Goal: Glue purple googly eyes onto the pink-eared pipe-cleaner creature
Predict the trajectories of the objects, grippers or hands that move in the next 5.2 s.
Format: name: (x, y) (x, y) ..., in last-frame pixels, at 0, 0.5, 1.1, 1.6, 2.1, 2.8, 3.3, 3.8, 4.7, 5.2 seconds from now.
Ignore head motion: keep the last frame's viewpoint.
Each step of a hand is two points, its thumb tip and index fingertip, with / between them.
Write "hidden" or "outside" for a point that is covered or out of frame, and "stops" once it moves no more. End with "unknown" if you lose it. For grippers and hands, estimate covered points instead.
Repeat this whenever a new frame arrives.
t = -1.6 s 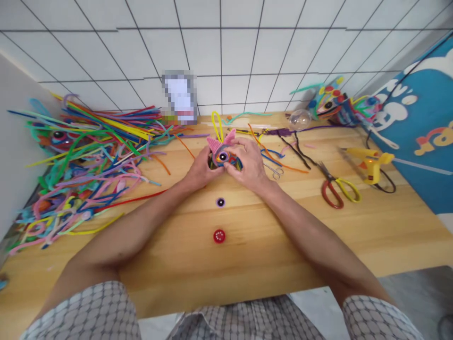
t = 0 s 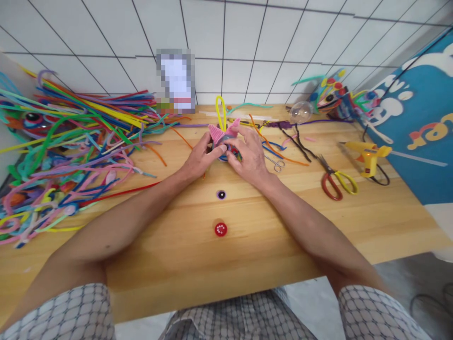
yellow hot glue gun: (369, 155) (369, 155) (369, 155) (369, 155) (369, 155) (341, 115) (278, 134) (273, 136) stops
left hand: (228, 147)/(225, 138) (228, 146)/(223, 138) (228, 147)/(224, 137) (223, 143)/(226, 135) (231, 160)/(223, 146) stops
right hand: (227, 152)/(222, 144) (227, 151)/(222, 144) (227, 152)/(222, 145) (224, 150)/(223, 140) (355, 168)/(362, 165) (326, 127)/(327, 125) (267, 142)/(271, 138) (265, 145)/(268, 141) (268, 145)/(268, 140) (270, 147)/(268, 143)

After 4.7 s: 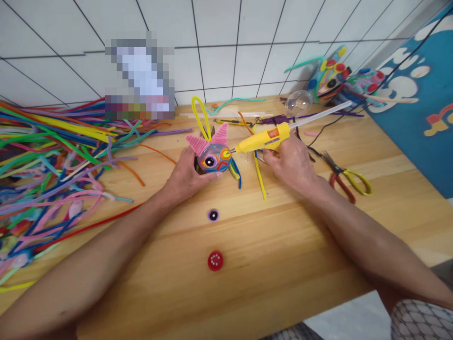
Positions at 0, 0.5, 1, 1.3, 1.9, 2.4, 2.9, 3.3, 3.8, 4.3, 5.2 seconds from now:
yellow hot glue gun: (268, 138) (267, 138) (267, 138) (268, 138) (268, 138) (268, 138) (398, 122) (383, 146) (382, 151) stops
purple googly eye: (214, 215) (214, 215) (214, 215) (214, 215) (214, 215) (214, 215) (214, 215) (214, 215) (214, 215) (214, 215) (234, 154)
purple googly eye: (210, 161) (209, 162) (210, 161) (210, 161) (210, 161) (210, 161) (209, 160) (208, 160) (213, 155) (217, 155) (216, 159)
right hand: (263, 148)/(262, 142) (266, 150)/(263, 145) (266, 149)/(261, 143) (267, 149)/(263, 145) (267, 150)/(264, 146) (265, 149)/(261, 145) (376, 133)/(379, 130) (375, 149)/(383, 149) (255, 251)/(250, 233) (221, 228)/(216, 215) (227, 154)/(235, 150)

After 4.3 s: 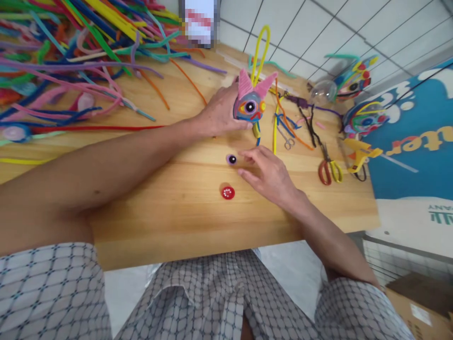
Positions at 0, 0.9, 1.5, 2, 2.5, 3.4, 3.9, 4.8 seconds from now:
purple googly eye: (232, 160) (272, 109) (265, 109) stops
right hand: (239, 170)/(236, 159) (268, 105)/(271, 106) (264, 103)/(261, 106) (262, 110)/(261, 101) (260, 109)/(259, 104) stops

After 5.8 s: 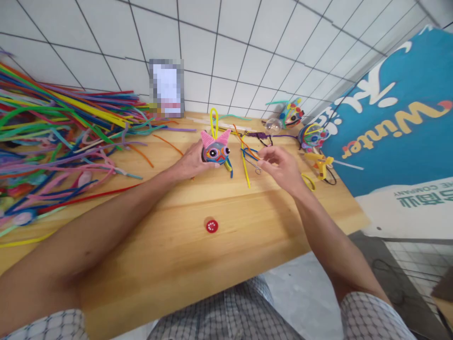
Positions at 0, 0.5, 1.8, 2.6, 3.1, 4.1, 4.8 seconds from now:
right hand: (257, 161)/(260, 157) (225, 158)/(223, 150) (227, 156)/(223, 152) (227, 155)/(224, 152) (227, 155)/(224, 153) (226, 156)/(223, 152) (256, 147)/(253, 155)

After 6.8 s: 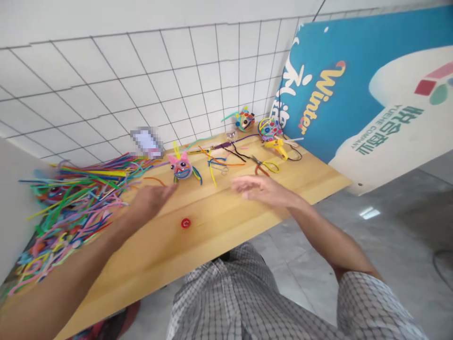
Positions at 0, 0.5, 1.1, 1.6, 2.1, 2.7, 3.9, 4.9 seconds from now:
purple googly eye: (183, 164) (183, 164) (183, 164) (183, 164) (183, 164) (185, 165) (188, 169) (192, 169)
purple googly eye: (173, 167) (173, 167) (173, 167) (173, 167) (173, 167) (174, 168) (177, 173) (181, 174)
right hand: (240, 198)/(228, 183) (240, 186)/(238, 185) (207, 208)/(205, 211) (224, 178)/(224, 182) (217, 167)/(216, 169) (190, 175)/(191, 165) (189, 172)/(186, 168) (192, 177)/(193, 167)

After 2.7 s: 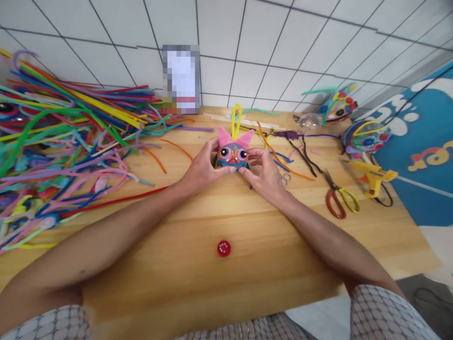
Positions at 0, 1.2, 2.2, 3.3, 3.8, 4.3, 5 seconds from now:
purple googly eye: (224, 152) (227, 162) (227, 162) (227, 159) (226, 156) (226, 156) (224, 148)
left hand: (235, 169)/(226, 140) (234, 174)/(227, 153) (232, 174)/(224, 156) (230, 173)/(224, 153) (203, 135)/(191, 110) (258, 268)/(256, 235) (229, 166)/(223, 148)
right hand: (240, 168)/(246, 153) (245, 167)/(243, 160) (240, 171)/(246, 156) (242, 171)/(245, 154) (272, 157)/(281, 139) (222, 253)/(217, 251) (238, 165)/(240, 148)

